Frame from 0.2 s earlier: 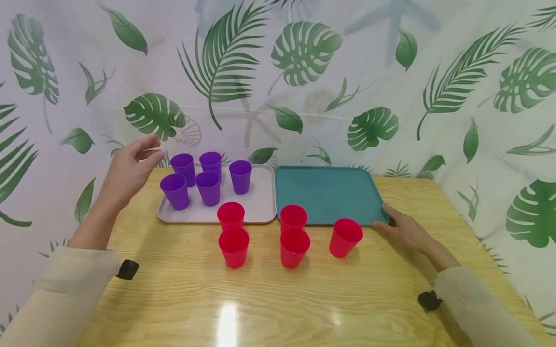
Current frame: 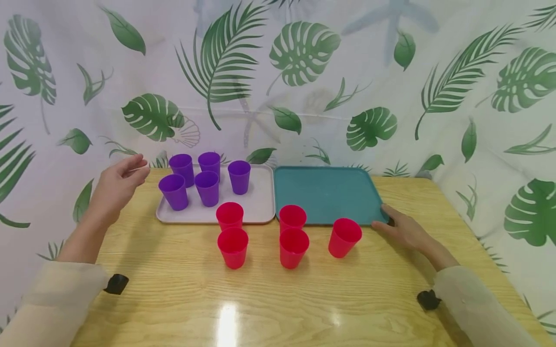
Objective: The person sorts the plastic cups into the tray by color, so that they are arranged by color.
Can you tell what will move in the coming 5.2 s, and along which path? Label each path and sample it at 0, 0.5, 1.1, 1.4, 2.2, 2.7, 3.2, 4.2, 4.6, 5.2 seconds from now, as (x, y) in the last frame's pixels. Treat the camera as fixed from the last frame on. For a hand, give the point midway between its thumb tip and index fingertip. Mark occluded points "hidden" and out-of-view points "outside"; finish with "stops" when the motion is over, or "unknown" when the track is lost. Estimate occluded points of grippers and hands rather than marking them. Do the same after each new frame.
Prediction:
red plastic cup: (344, 237) (344, 237) (344, 237) (344, 237) (344, 237) (344, 237) (344, 237) (344, 237) (344, 234) (353, 203)
left hand: (167, 160) (173, 192) (180, 203) stops

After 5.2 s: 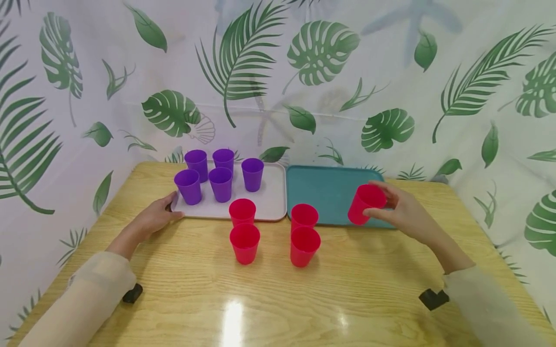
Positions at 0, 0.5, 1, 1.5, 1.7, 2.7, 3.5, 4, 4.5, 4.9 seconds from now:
red plastic cup: (366, 204) (378, 173) (383, 154) (380, 156) (378, 161) (371, 171) stops
right hand: (367, 195) (381, 164) (384, 146) (381, 148) (377, 152) (379, 153) (362, 153) (340, 180) (326, 201) (317, 210)

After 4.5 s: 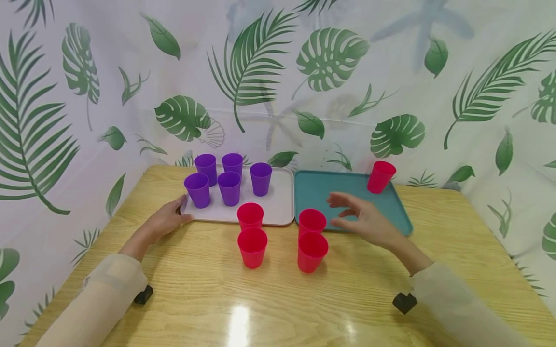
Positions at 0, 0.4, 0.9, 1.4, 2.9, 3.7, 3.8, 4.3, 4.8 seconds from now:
red plastic cup: (311, 223) (311, 223) (310, 222) (304, 220) (331, 154) (339, 170) stops
right hand: (334, 206) (325, 215) (319, 216) (311, 211) (338, 146) (346, 161) (346, 162) (346, 165) (348, 160)

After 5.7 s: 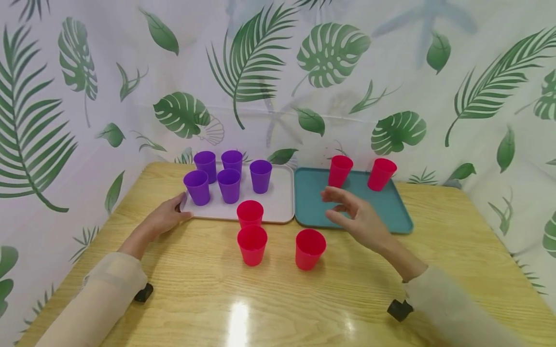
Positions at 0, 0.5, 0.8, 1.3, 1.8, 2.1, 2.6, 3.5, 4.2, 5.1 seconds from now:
red plastic cup: (309, 249) (309, 249) (309, 249) (309, 249) (308, 250) (309, 249) (307, 247) (323, 182) (335, 162) (314, 173)
right hand: (329, 199) (322, 215) (318, 223) (311, 234) (310, 236) (310, 236) (310, 233) (327, 172) (338, 149) (319, 163)

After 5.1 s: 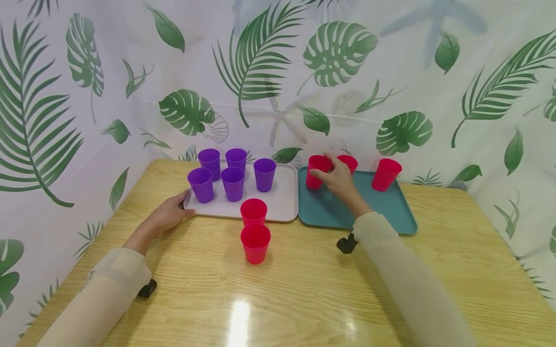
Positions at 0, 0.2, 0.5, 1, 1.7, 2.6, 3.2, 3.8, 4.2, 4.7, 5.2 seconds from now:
red plastic cup: (255, 244) (255, 244) (255, 244) (255, 244) (255, 244) (255, 244) (255, 244) (254, 244) (252, 246) (246, 249) (250, 238)
right hand: (323, 162) (322, 163) (321, 164) (323, 157) (313, 169) (290, 212) (279, 228) (269, 231) (263, 232) (255, 238) (259, 226)

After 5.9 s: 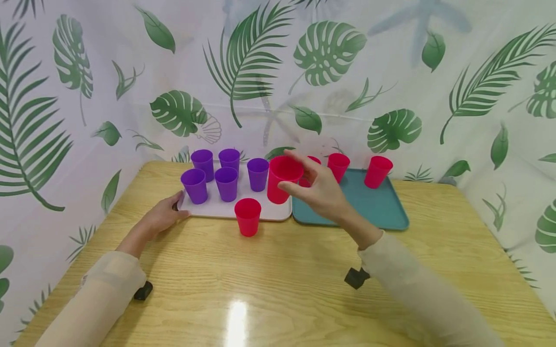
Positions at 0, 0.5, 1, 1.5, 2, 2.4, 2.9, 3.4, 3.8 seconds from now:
red plastic cup: (283, 179) (311, 167) (321, 176) (319, 182) (314, 190) stops
right hand: (290, 170) (316, 156) (324, 164) (323, 169) (319, 179) (321, 179) (323, 169) (298, 177) (283, 184)

